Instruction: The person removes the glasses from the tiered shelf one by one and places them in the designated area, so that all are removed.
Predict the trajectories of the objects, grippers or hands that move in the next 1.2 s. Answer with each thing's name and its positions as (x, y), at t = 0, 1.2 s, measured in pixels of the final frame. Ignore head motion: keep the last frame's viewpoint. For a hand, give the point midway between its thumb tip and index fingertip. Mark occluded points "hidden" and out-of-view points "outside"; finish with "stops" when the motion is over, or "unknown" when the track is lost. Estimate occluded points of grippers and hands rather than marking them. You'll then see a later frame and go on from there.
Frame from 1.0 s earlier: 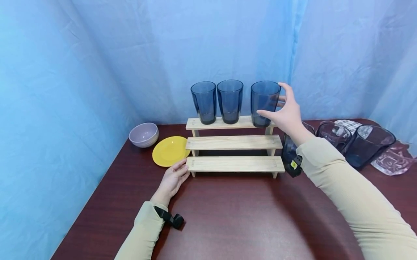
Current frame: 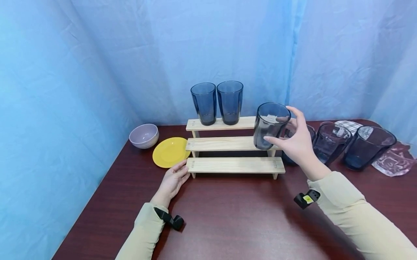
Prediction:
blue-gray tinted drinking glass: (270, 126) (326, 158)
right hand: (278, 121) (337, 156)

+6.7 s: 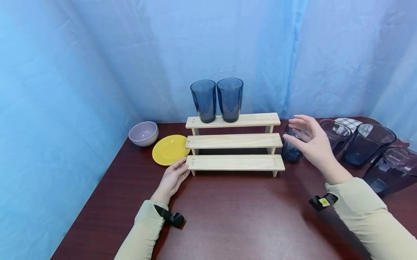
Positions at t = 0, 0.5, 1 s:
right hand: (291, 125) (264, 109) unknown

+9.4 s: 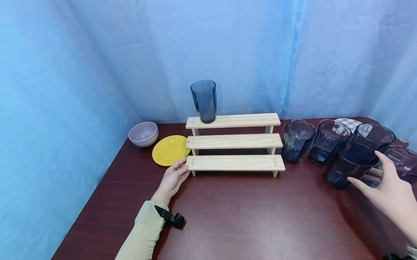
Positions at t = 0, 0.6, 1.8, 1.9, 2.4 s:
right hand: (365, 165) (380, 148) (261, 131) (255, 127) unknown

